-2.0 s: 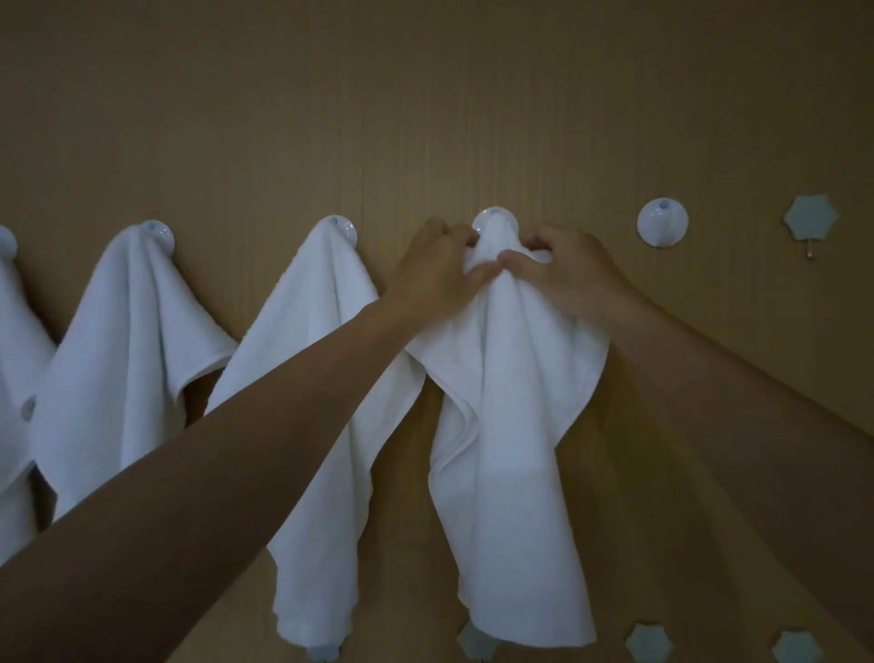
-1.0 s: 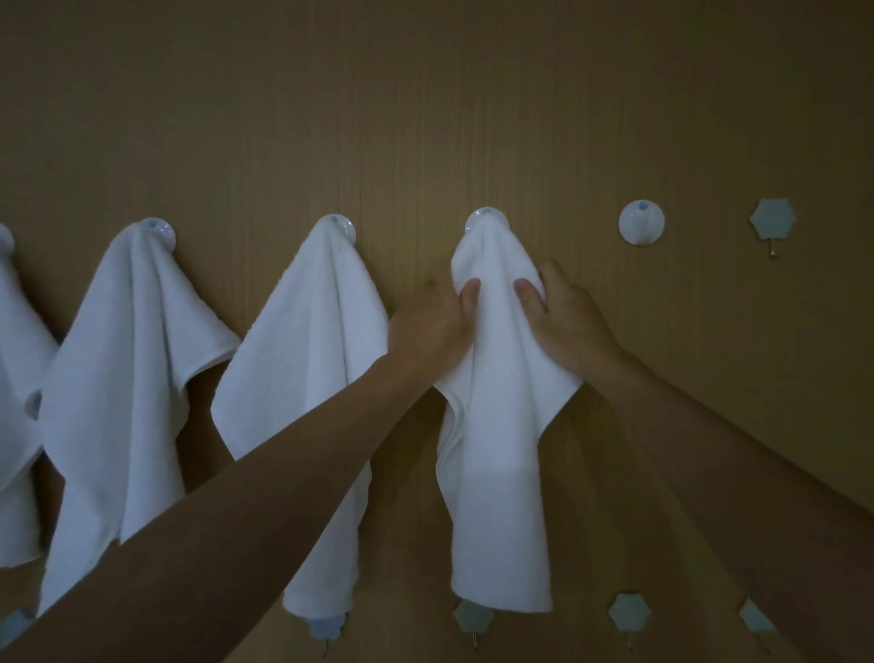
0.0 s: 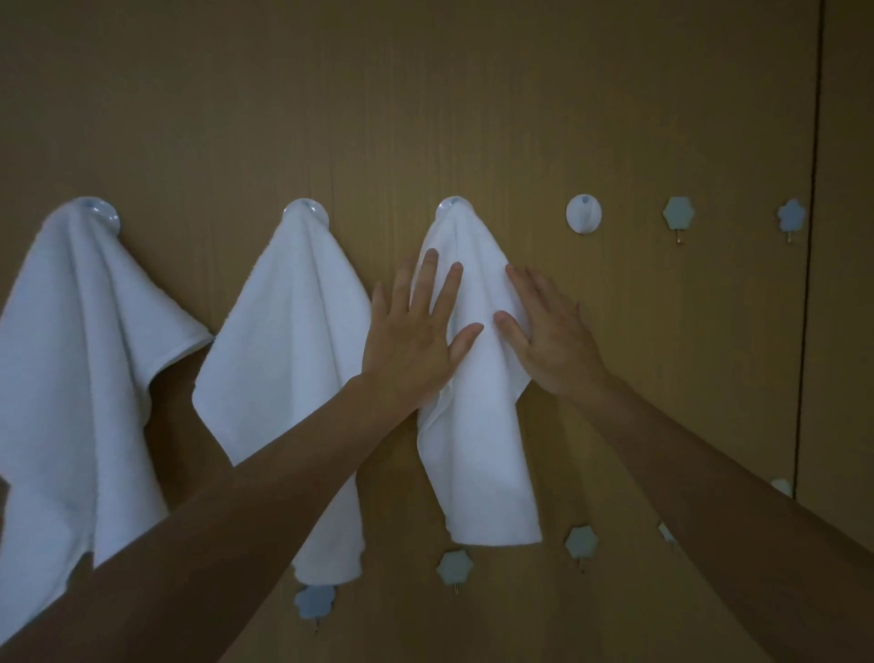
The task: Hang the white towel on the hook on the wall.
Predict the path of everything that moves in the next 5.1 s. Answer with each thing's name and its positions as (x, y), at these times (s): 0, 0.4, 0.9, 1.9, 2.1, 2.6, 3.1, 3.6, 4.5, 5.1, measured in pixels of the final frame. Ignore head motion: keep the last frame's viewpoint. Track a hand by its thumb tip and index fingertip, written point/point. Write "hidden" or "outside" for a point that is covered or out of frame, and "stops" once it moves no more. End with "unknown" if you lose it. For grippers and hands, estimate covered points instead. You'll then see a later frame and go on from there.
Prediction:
left hand: (475, 322)/(451, 270) (478, 387)/(440, 328) outside/(322, 651) unknown
right hand: (501, 310)/(513, 264) (500, 366)/(512, 303) outside/(423, 585) unknown

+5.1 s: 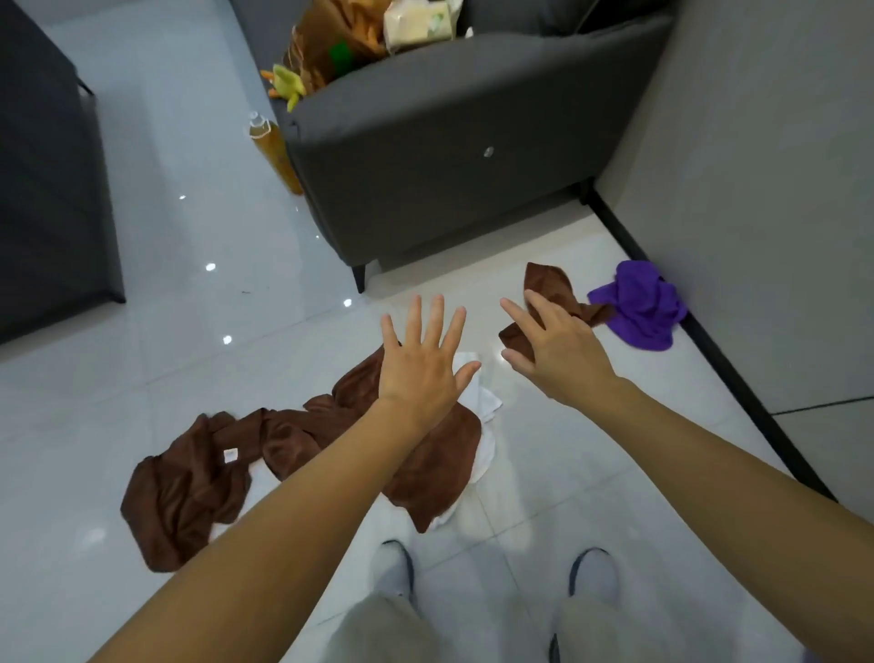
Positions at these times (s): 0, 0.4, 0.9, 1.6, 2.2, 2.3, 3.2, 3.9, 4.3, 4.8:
white towel: (478, 391) (478, 391) (478, 391) (470, 388) (494, 380) (496, 374) (492, 375) (493, 378) (505, 380) (495, 365)
left hand: (484, 359)/(463, 300) (473, 391)/(462, 360) (462, 394)/(454, 369) (466, 374)/(454, 362) (484, 341)/(490, 344) (482, 336)/(491, 339) (485, 348)/(484, 331) (488, 369)/(477, 359) (492, 357)/(494, 363) (469, 328)/(483, 330)
right hand: (502, 349)/(507, 298) (487, 388)/(485, 361) (474, 401)/(471, 388) (463, 363)/(464, 361) (503, 330)/(502, 323) (509, 329)/(509, 325) (502, 333)/(498, 338) (507, 323)/(508, 328) (507, 322)/(508, 327) (511, 329)/(505, 329)

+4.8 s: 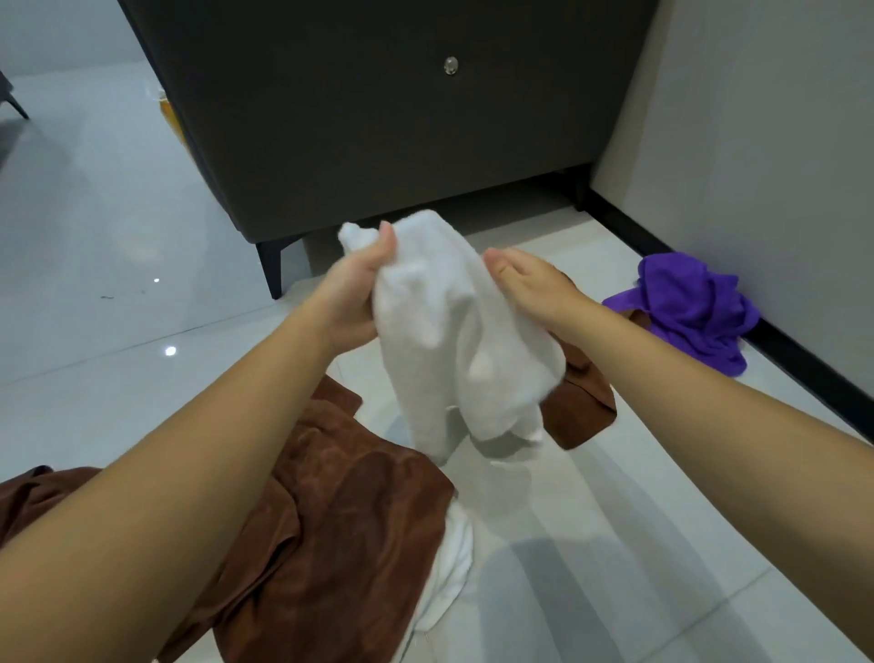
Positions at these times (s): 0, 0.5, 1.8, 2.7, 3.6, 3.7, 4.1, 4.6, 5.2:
white towel: (457, 335) (413, 307) (397, 228) (334, 39) hidden hidden hidden hidden hidden
left hand: (395, 222)/(429, 247) (353, 176)/(409, 194) (244, 127)/(208, 128) outside unknown
right hand: (488, 247)/(478, 268) (475, 287)/(475, 326) (532, 93)/(532, 89) outside unknown

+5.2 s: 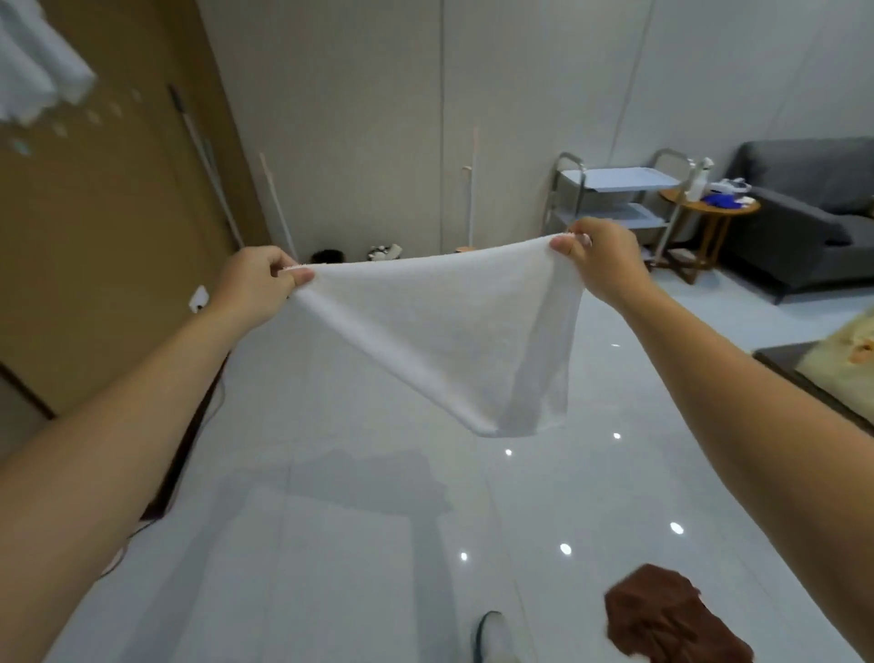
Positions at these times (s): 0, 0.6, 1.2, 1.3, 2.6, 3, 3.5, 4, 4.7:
white towel: (471, 328) (351, 261) (284, 197) (277, 187) (207, 139) (185, 127) (149, 103) (137, 94) (106, 58)
left hand: (311, 267)/(301, 279) (233, 191)/(224, 201) (190, 135)/(185, 142) (189, 128)/(184, 135) (154, 84)/(159, 95) (140, 90)/(139, 94) (127, 56)/(121, 65) (90, 16)/(89, 26) outside
right hand: (555, 237)/(562, 245) (407, 156)/(410, 160) (326, 125)/(331, 123) (321, 126)/(325, 123) (211, 89)/(218, 93) (180, 80)/(176, 82) (141, 57)/(143, 62) (108, 38)/(106, 38) outside

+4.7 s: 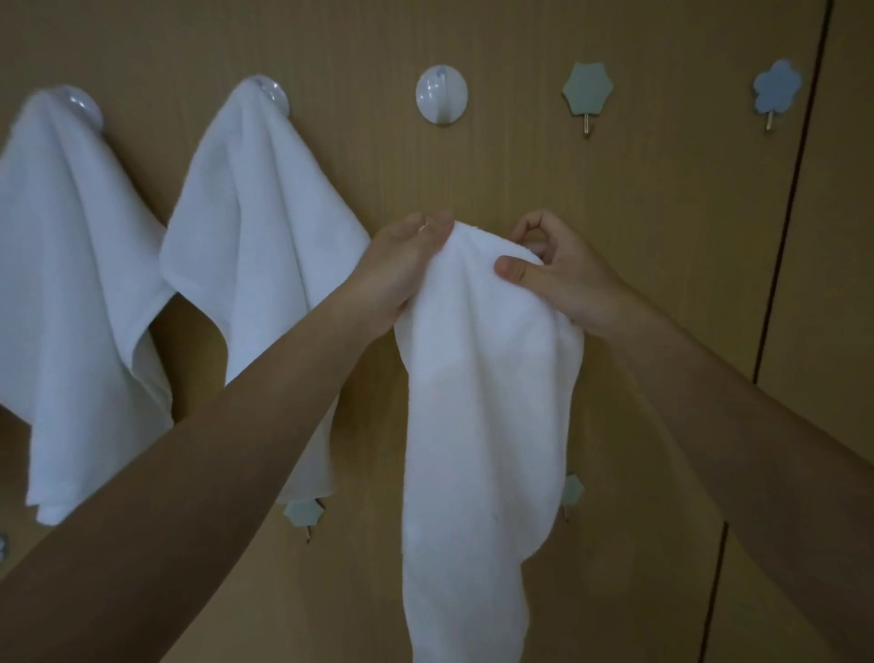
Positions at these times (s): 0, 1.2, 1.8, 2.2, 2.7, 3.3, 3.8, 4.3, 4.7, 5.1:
white towel: (481, 431) (461, 284) (451, 295) (460, 300) (459, 309) (451, 308) stops
left hand: (452, 212)/(464, 236) (398, 79)/(424, 57) (421, 83)/(429, 125) (435, 119)/(421, 157) (429, 131)/(441, 171) (453, 180)/(430, 116) (465, 203)/(439, 148) (450, 347)/(405, 265) (348, 659)/(284, 527) unknown
right hand: (493, 257)/(509, 242) (471, 77)/(451, 62) (466, 96)/(459, 104) (468, 124)/(487, 151) (479, 109)/(476, 169) (466, 171)/(471, 114) (469, 204)/(483, 138) (465, 350)/(489, 262) (381, 654)/(389, 496) outside

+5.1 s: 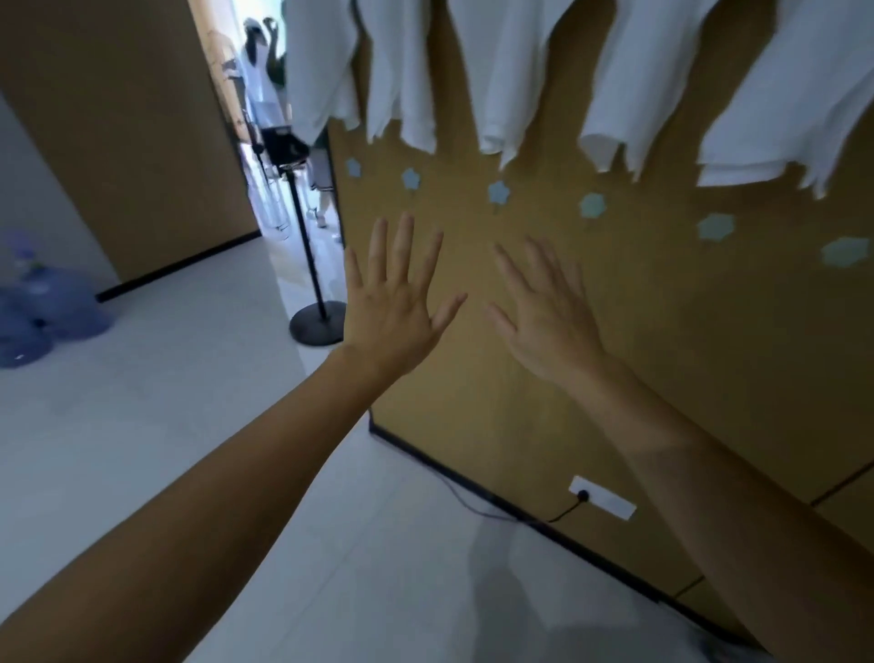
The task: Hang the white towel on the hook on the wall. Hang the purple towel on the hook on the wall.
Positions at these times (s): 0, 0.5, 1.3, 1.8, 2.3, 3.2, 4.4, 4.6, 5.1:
left hand: (460, 291)/(431, 230) (58, 431)/(21, 376) outside outside outside outside outside outside outside
right hand: (487, 299)/(497, 239) (101, 420)/(103, 358) outside outside outside outside outside outside outside

